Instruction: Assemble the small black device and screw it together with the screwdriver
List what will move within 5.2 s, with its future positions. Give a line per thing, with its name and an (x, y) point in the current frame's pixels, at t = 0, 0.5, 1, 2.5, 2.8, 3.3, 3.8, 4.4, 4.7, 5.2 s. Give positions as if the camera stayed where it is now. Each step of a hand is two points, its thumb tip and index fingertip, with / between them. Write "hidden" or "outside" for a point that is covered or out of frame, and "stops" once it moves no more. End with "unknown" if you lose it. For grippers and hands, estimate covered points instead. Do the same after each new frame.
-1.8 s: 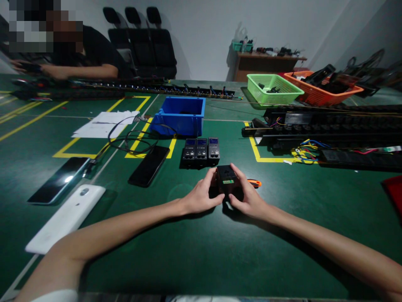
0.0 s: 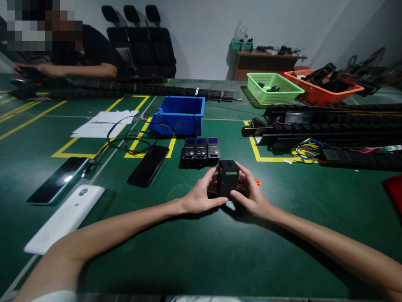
small black device with green connector: (228, 179) (225, 181) (225, 180) (223, 193) stops
left hand: (229, 202)/(225, 169) (226, 196)/(221, 172) (225, 195)/(218, 164) (226, 200)/(233, 176) (226, 199)/(232, 177) stops
right hand: (231, 194)/(236, 164) (237, 191)/(237, 169) (232, 192)/(235, 168) (235, 194)/(230, 177) (233, 194)/(229, 176) (232, 196)/(227, 175) stops

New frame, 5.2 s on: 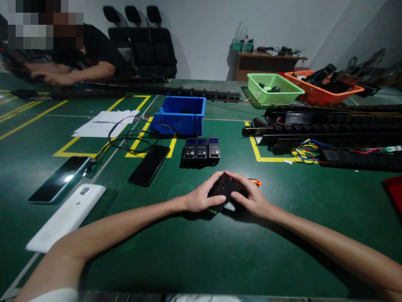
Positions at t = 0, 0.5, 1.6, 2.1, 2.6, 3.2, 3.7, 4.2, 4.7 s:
small black device with green connector: (224, 191) (223, 191) (223, 190) (223, 191) (223, 191) (223, 189) (220, 184) (218, 182) (217, 182)
orange and black screwdriver: (255, 182) (255, 182) (255, 182) (255, 182) (255, 182) (247, 185) (242, 186) (244, 178) (251, 179)
left hand: (227, 199)/(231, 175) (228, 200)/(231, 175) (227, 197)/(231, 174) (228, 199)/(231, 176) (228, 199)/(231, 176) (228, 198)/(230, 172) (226, 192)/(225, 165) (224, 188)/(221, 161) (224, 187)/(220, 162)
right hand: (231, 195)/(226, 173) (234, 192)/(227, 174) (232, 193)/(227, 173) (233, 194)/(227, 174) (232, 194)/(226, 174) (239, 186)/(233, 171) (238, 184)/(236, 177) (242, 178)/(241, 174) (247, 176)/(246, 171)

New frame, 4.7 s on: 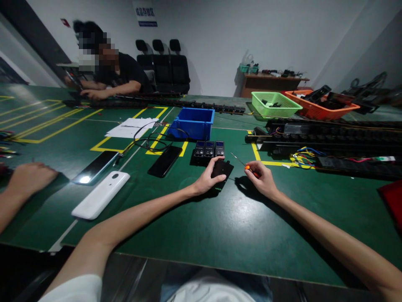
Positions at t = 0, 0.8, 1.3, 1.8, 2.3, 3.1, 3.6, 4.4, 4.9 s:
small black device with green connector: (222, 173) (218, 170) (216, 168) (215, 168) (214, 168) (213, 168) (214, 172) (213, 178) (212, 177)
orange and black screwdriver: (249, 169) (244, 177) (243, 176) (243, 178) (242, 177) (242, 175) (241, 172) (241, 176) (241, 173)
left hand: (227, 176)/(224, 158) (224, 173)/(218, 156) (225, 173)/(219, 157) (224, 173)/(217, 158) (223, 173)/(218, 158) (222, 172)/(217, 160) (223, 173)/(218, 163) (221, 177)/(223, 170) (220, 175)/(222, 169)
right hand: (247, 171)/(247, 167) (244, 180)/(242, 176) (243, 180)/(241, 176) (242, 181)/(239, 176) (242, 181)/(239, 176) (241, 178)/(238, 176) (242, 173)/(239, 176) (240, 181)/(235, 176) (242, 173)/(238, 171)

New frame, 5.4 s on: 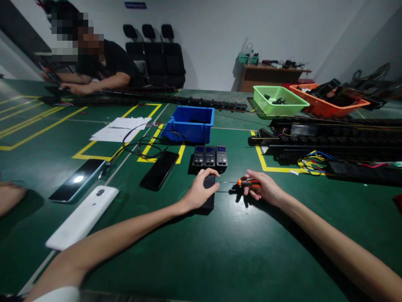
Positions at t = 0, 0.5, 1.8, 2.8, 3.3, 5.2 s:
right hand: (246, 172)/(240, 183) (241, 184)/(239, 186) (246, 184)/(244, 186) (246, 180)/(248, 189) (245, 182)/(244, 187) (245, 184)/(242, 182)

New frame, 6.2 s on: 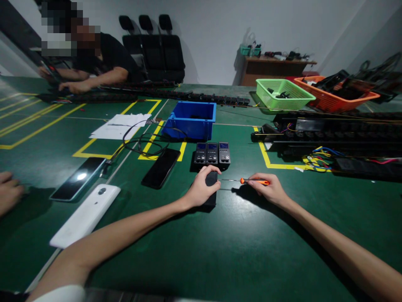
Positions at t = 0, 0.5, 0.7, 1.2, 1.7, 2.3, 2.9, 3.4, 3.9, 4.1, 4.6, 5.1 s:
right hand: (248, 182)/(247, 184) (248, 184)/(246, 180) (249, 183)/(248, 179) (249, 179)/(251, 185) (249, 182)/(249, 180) (256, 175)/(251, 176) (249, 182)/(250, 182) (249, 182)/(249, 180) (251, 176)/(250, 184) (249, 179)/(249, 184) (249, 182)/(248, 182) (256, 176)/(252, 176)

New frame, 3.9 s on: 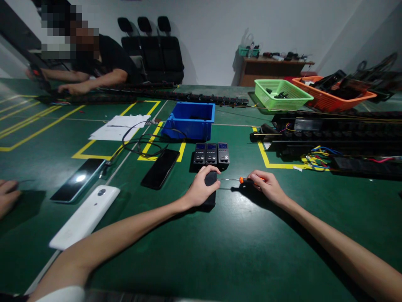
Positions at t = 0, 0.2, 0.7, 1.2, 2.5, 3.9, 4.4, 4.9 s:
right hand: (250, 175)/(249, 184) (248, 179)/(248, 184) (248, 181)/(247, 182) (255, 175)/(251, 176) (248, 183)/(249, 180) (248, 183)/(249, 179) (250, 179)/(250, 182) (248, 183)/(249, 180)

